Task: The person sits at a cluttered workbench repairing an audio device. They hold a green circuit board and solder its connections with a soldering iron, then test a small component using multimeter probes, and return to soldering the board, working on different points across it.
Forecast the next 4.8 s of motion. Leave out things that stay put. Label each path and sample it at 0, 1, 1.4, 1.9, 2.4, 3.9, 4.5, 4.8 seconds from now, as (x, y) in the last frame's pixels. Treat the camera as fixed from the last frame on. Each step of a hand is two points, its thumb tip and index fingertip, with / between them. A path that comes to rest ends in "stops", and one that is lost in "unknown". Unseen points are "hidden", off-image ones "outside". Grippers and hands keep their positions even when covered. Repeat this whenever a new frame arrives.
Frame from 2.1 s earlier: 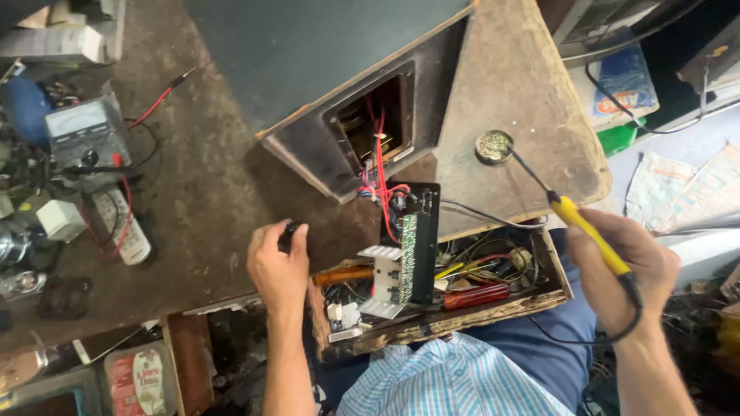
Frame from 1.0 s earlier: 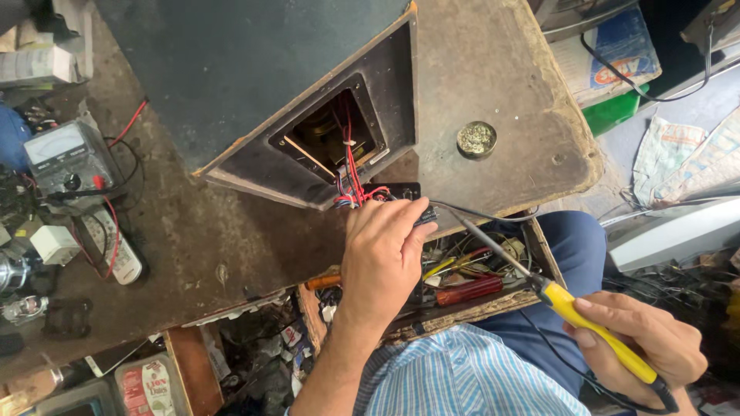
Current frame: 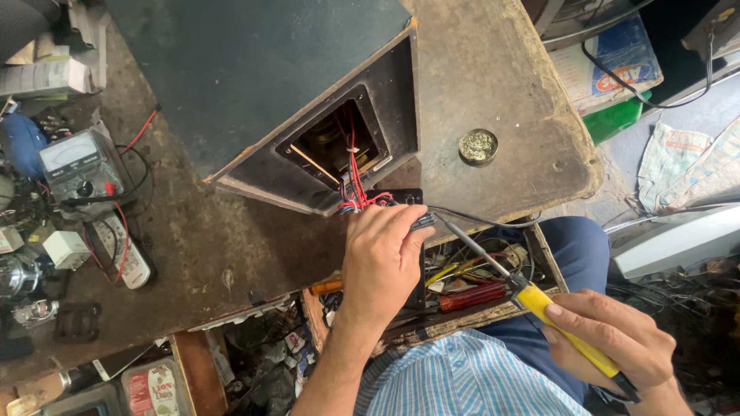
yellow-handled soldering iron: (533, 298) (537, 301) (530, 295) (541, 282) (526, 305) (633, 266) (555, 321) (543, 325)
small black capacitor: (422, 221) (421, 211) (422, 208) (413, 211) (417, 209) (429, 236) (416, 238) (417, 234)
left hand: (428, 227)/(420, 209) (425, 217)/(418, 200) (426, 214)/(418, 199) (416, 217)/(412, 204) (419, 215)/(415, 202) (433, 243)/(428, 227) (421, 245)/(393, 200) (422, 241)/(392, 195)
right hand: (548, 314)/(552, 297) (549, 311)/(561, 297) (545, 305)/(553, 290) (551, 297)/(559, 282) (534, 318)/(549, 300) (648, 292)/(653, 286) (571, 336)/(584, 323) (560, 343)/(570, 326)

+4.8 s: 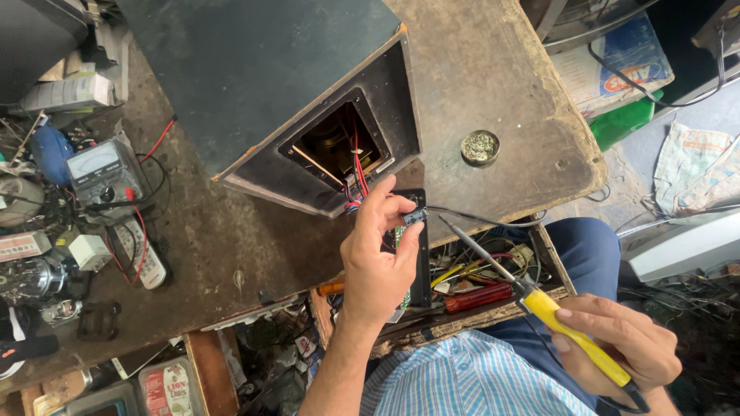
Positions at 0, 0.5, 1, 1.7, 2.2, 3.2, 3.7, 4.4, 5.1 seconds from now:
yellow-handled soldering iron: (540, 303) (534, 300) (530, 298) (518, 298) (533, 290) (509, 294) (531, 288) (537, 273) (531, 298)
small black capacitor: (414, 216) (415, 215) (414, 215) (410, 213) (397, 216) (398, 221) (399, 223) (404, 223) (409, 216)
left hand: (419, 223)/(389, 179) (419, 223)/(390, 178) (419, 223)/(389, 177) (415, 220)/(386, 177) (405, 221)/(373, 183) (404, 223)/(401, 209) (403, 229)/(363, 184) (409, 227)/(375, 183) (413, 225)/(383, 179)
right hand: (556, 320)/(565, 302) (553, 318)/(560, 299) (547, 316)/(555, 299) (523, 309)/(536, 294) (544, 305)/(553, 296) (519, 315)/(524, 306) (544, 306)/(553, 291) (558, 294)/(563, 278) (543, 309)/(557, 292)

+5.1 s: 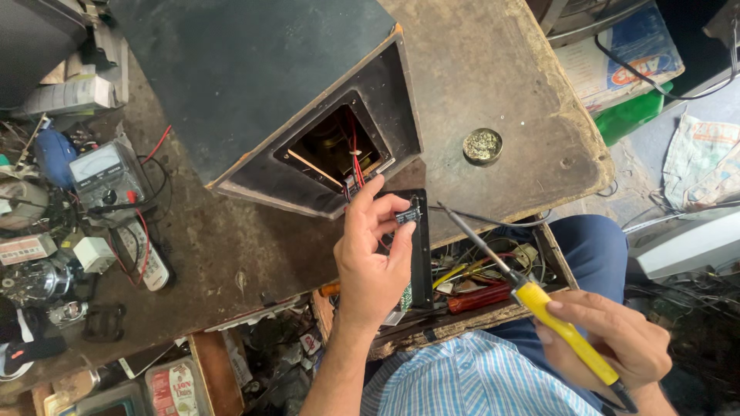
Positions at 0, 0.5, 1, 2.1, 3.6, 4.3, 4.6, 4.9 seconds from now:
yellow-handled soldering iron: (532, 297) (517, 297) (517, 297) (512, 306) (586, 365) (525, 383) hidden hidden
small black capacitor: (407, 215) (410, 214) (410, 216) (403, 218) (288, 328) (268, 336) (269, 294) (283, 259)
left hand: (411, 225)/(380, 178) (414, 223)/(382, 175) (412, 223)/(381, 178) (406, 226)/(371, 181) (304, 326)/(269, 299) (272, 338)/(259, 336) (278, 290)/(266, 291) (290, 260)/(278, 257)
right hand: (544, 307)/(558, 291) (531, 313)/(540, 294) (526, 308)/(537, 291) (521, 319)/(530, 304) (588, 391)/(600, 369) (536, 411)/(536, 379) (497, 331)/(489, 316) (438, 279)/(422, 263)

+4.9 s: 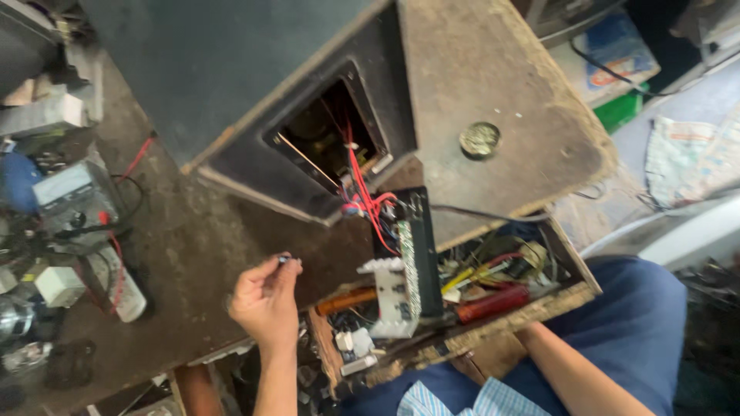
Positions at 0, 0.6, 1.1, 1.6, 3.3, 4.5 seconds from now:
small black capacitor: (284, 260) (297, 231) (254, 258) hidden hidden hidden
short probe with red lead: (149, 134) (149, 134) (149, 134) (149, 134) (222, 147) outside
left hand: (292, 261)/(278, 258) (301, 238)/(289, 234) (260, 260)/(250, 265) (279, 402)/(257, 398) outside unknown
right hand: (460, 273)/(440, 257) (461, 248)/(462, 237) (488, 302)/(490, 289) (391, 320)/(362, 316) (575, 260)/(561, 242) outside

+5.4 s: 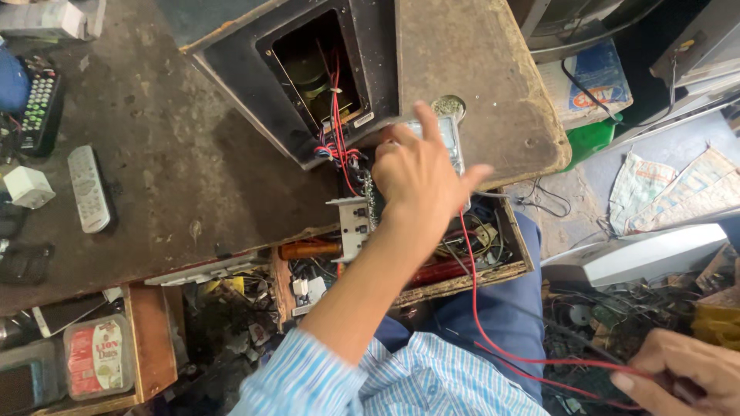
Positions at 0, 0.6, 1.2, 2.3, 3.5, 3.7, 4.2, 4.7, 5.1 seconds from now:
small black capacitor: hidden hidden hidden hidden (422, 231) (420, 237) (417, 248) (429, 257) (445, 247)
grey analog multimeter: (432, 156) (414, 168) stops
long black multimeter probe: hidden hidden hidden (451, 237) (469, 210) (465, 213) (469, 213) (479, 208) (486, 185)
left hand: (491, 164)/(413, 96) (384, 366)/(394, 348) (276, 311)/(268, 297) (470, 314)/(467, 259) (427, 295)/(435, 272) (422, 299)/(432, 281) (404, 269)/(406, 247) (414, 253)/(414, 228) (431, 229)/(437, 207)
right hand: (619, 373)/(633, 375) (490, 370)/(479, 366) (545, 379)/(545, 388) (488, 238)/(419, 254) (448, 248)/(440, 228) (447, 250)/(436, 234) (438, 264)/(426, 247) (439, 280)/(426, 259) (456, 277)/(446, 254)

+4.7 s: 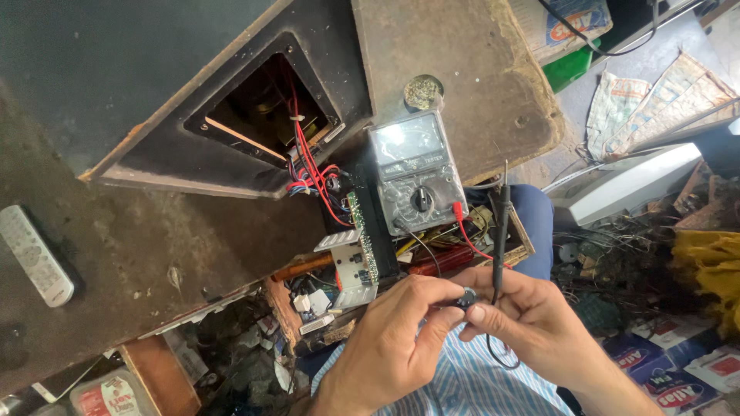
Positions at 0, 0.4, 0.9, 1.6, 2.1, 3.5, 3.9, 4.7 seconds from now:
small black capacitor: (465, 298) (477, 284) (472, 256) (475, 252) (475, 240) (448, 278) (447, 294) (443, 296)
short probe with red lead: hidden hidden (524, 258) (496, 261) (494, 254) (464, 293) (469, 316) (461, 327)
long black multimeter probe: (502, 231) (513, 217) (582, 191) (538, 199) (529, 194) (516, 228) (508, 283) (521, 297)
left hand: (457, 312)/(454, 290) (471, 288)/(473, 263) (477, 265)/(473, 240) (477, 260)/(476, 238) (478, 252)/(472, 224) (450, 290)/(454, 263) (449, 307)/(458, 283) (446, 309)/(447, 282)
right hand: (474, 310)/(453, 283) (488, 301)/(470, 271) (546, 273)/(533, 243) (521, 270)/(510, 258) (517, 263)/(506, 254) (477, 302)/(481, 282) (553, 332)/(532, 276) (509, 303)/(506, 282)

